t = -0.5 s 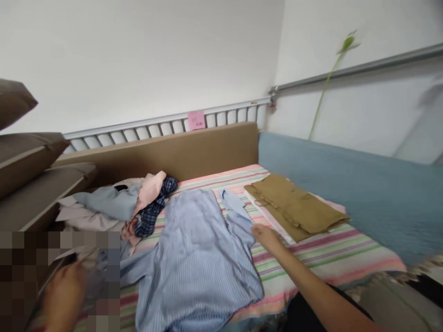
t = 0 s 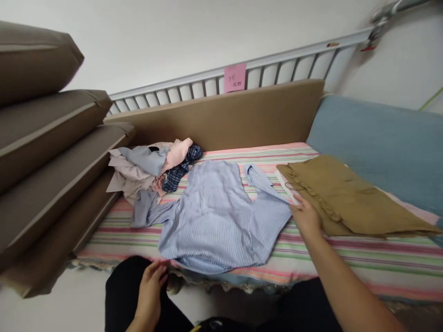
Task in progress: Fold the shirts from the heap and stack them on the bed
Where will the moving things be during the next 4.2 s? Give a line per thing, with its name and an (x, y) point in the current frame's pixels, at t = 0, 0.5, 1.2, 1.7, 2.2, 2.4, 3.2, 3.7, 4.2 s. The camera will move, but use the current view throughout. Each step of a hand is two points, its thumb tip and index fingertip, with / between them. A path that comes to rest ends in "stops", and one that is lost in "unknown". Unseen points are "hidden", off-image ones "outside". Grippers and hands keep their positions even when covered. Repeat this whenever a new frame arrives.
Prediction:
light blue striped shirt: (210, 219) (211, 218) (207, 215) (207, 220) (208, 224) (206, 223) (210, 210) (207, 208) (211, 207)
left hand: (164, 262)/(162, 257) (185, 258)/(183, 262) (185, 252)/(183, 259) (185, 262)/(188, 268) (190, 272)/(194, 286) (185, 267)/(184, 281) unknown

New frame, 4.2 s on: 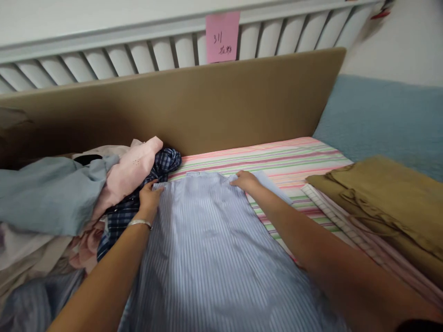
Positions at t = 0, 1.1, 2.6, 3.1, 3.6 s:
light blue striped shirt: (208, 267) (209, 266) (218, 310) outside outside
left hand: (163, 187)/(158, 180) (158, 192)/(155, 194) (202, 290)/(201, 256) outside/(202, 330) outside
right hand: (232, 183)/(235, 179) (252, 173)/(248, 171) (228, 301)/(217, 260) (355, 290)/(340, 259) outside

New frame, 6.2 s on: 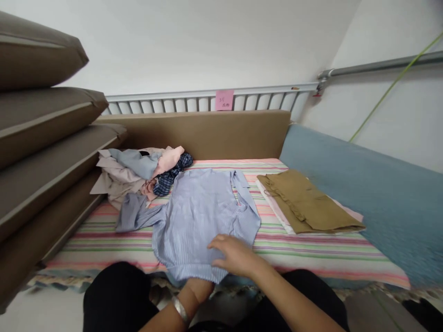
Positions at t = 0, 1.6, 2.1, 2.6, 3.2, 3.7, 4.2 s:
light blue striped shirt: (202, 221) (204, 217) (201, 219) (202, 215) (209, 212) (222, 203) (227, 207)
right hand: (213, 266)/(207, 249) (204, 257)/(204, 260) (222, 228)/(223, 215) (225, 228)/(224, 217) (251, 205)/(253, 203) (254, 208)/(251, 207) (252, 208)/(254, 204)

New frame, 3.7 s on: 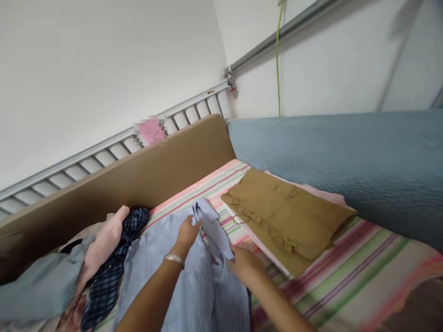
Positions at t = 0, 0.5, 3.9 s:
light blue striped shirt: (188, 281) (195, 290) (164, 327)
right hand: (232, 260)/(230, 256) (230, 263)/(232, 249) outside

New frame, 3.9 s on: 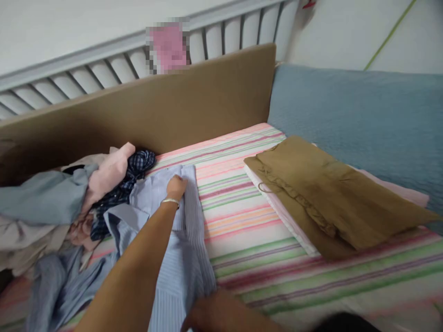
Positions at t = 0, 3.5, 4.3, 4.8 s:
light blue striped shirt: (170, 258) (159, 269) (150, 293) (152, 281)
left hand: (186, 180)/(182, 179) (119, 215)/(112, 219) (20, 225)/(30, 220) (70, 212)/(67, 215)
right hand: outside (197, 302)/(184, 279) (195, 309)/(186, 283) (191, 307)/(185, 289)

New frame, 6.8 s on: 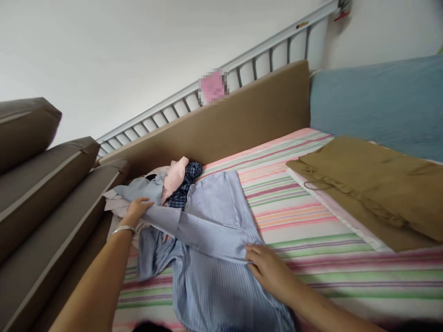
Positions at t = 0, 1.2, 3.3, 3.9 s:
light blue striped shirt: (218, 249) (215, 255) (223, 235) (222, 251)
left hand: (154, 202)/(150, 201) (143, 229)/(144, 227) (229, 170)/(227, 170) (197, 331)/(198, 301)

